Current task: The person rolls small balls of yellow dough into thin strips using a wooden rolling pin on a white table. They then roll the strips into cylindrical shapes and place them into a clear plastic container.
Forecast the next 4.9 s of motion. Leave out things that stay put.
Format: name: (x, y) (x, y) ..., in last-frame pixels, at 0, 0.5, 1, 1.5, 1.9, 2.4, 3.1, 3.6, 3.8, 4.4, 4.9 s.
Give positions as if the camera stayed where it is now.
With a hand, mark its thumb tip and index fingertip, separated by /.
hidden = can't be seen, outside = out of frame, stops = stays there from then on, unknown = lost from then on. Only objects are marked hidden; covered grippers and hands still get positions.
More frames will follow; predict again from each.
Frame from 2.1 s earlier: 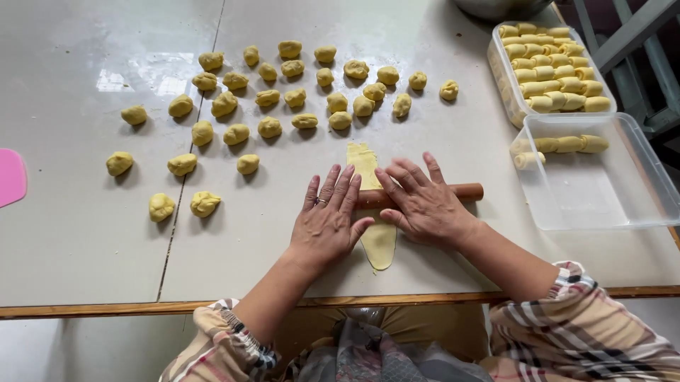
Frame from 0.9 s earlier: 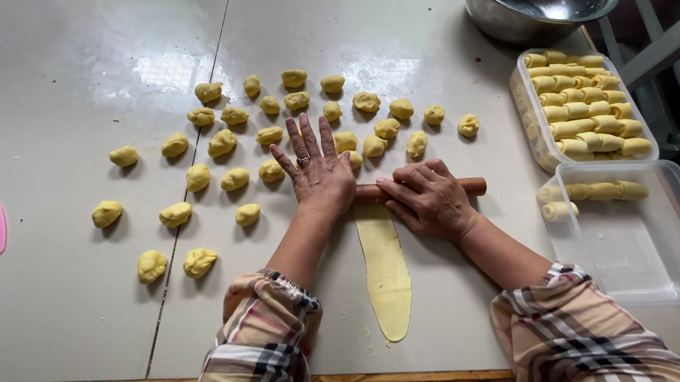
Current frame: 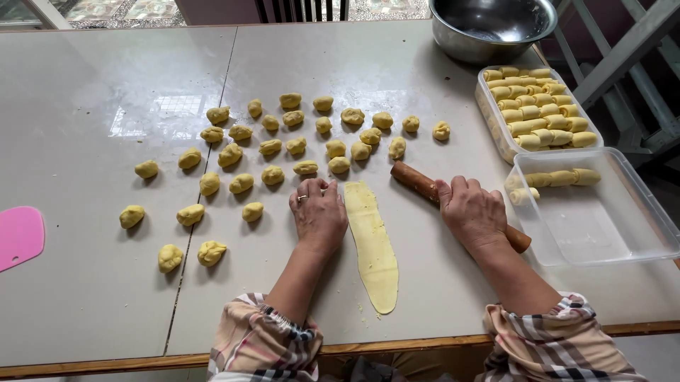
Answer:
wooden rolling pin: (459, 206) (459, 204) (459, 204) (459, 204) (459, 204) (459, 204) (459, 204) (459, 204) (459, 204) (460, 198) (420, 259)
piece of yellow dough: (372, 246) (372, 252) (374, 255) (375, 264) (375, 267) (377, 289) (379, 323) (376, 338) (377, 332) (380, 266) (382, 266)
left hand: (339, 199)/(335, 185) (347, 201)/(339, 179) (348, 204)/(342, 186) (363, 219)/(355, 200) (292, 206)/(304, 193) (281, 208)/(286, 185) (285, 209)/(287, 186) (293, 208)/(289, 185) (294, 206)/(292, 183) (317, 213)/(311, 194) (380, 261)/(365, 232)
right hand: (438, 182)/(457, 195) (373, 197)/(353, 172) (379, 194)/(361, 163) (365, 214)/(354, 199) (339, 183)/(339, 179) (355, 284)/(347, 250) (405, 336)/(377, 315) (379, 352)/(370, 318) (377, 336)/(372, 319) (434, 198)/(437, 177) (394, 276)/(377, 245)

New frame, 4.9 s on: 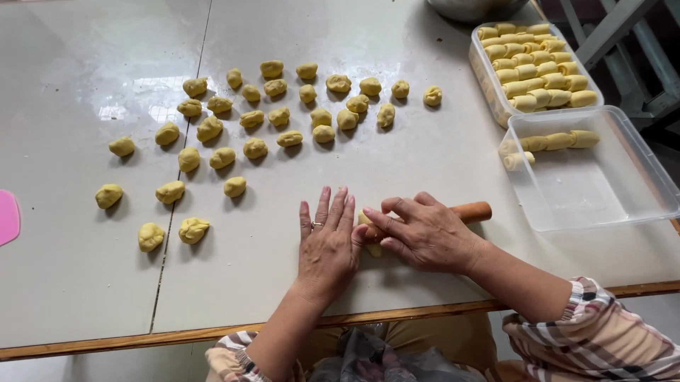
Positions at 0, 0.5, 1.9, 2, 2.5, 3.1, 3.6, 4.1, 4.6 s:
wooden rolling pin: (409, 223) (395, 204) (371, 166) (373, 168) (378, 208) (389, 238) (388, 254) (395, 284) (387, 255)
piece of yellow dough: (370, 232) (367, 226) (359, 212) (361, 213) (362, 215) (365, 221) (363, 227) (366, 244) (366, 247)
left hand: (368, 227)/(352, 198) (340, 186)/(318, 156) (316, 131)/(290, 105) (312, 127)/(285, 102) (350, 161)/(330, 143) (377, 259)/(352, 219) (369, 248)/(341, 215) (390, 351)/(360, 283) (363, 294)/(348, 243)
right hand: (381, 242)/(363, 210) (357, 192)/(356, 172) (349, 142)/(348, 117) (350, 171)/(354, 141) (354, 220)/(369, 198) (391, 267)/(376, 236) (376, 251)/(373, 218) (396, 331)/(390, 286) (401, 266)/(387, 241)

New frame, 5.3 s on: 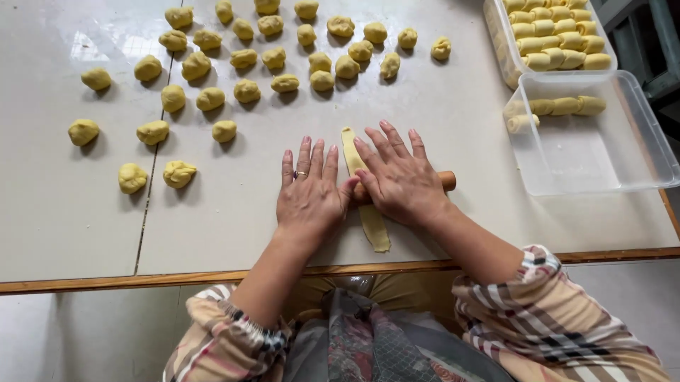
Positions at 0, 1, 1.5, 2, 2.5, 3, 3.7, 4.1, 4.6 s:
wooden rolling pin: (372, 191) (379, 222) (385, 237) (373, 191) (370, 161) (361, 135) (375, 95) (415, 102) (413, 102)
left hand: (358, 178)/(333, 150) (355, 200)/(335, 170) (367, 266)/(342, 208) (370, 219)/(338, 165) (351, 143)/(323, 125) (339, 121)/(312, 96) (316, 94)/(314, 62) (344, 138)/(342, 123) (347, 146)/(345, 135)
right hand: (357, 172)/(356, 145) (370, 205)/(367, 175) (389, 246)/(381, 220) (362, 193)/(363, 156) (366, 170)/(361, 132) (355, 154)/(346, 120) (366, 87)/(375, 94) (385, 108)/(377, 88) (362, 132)/(355, 130)

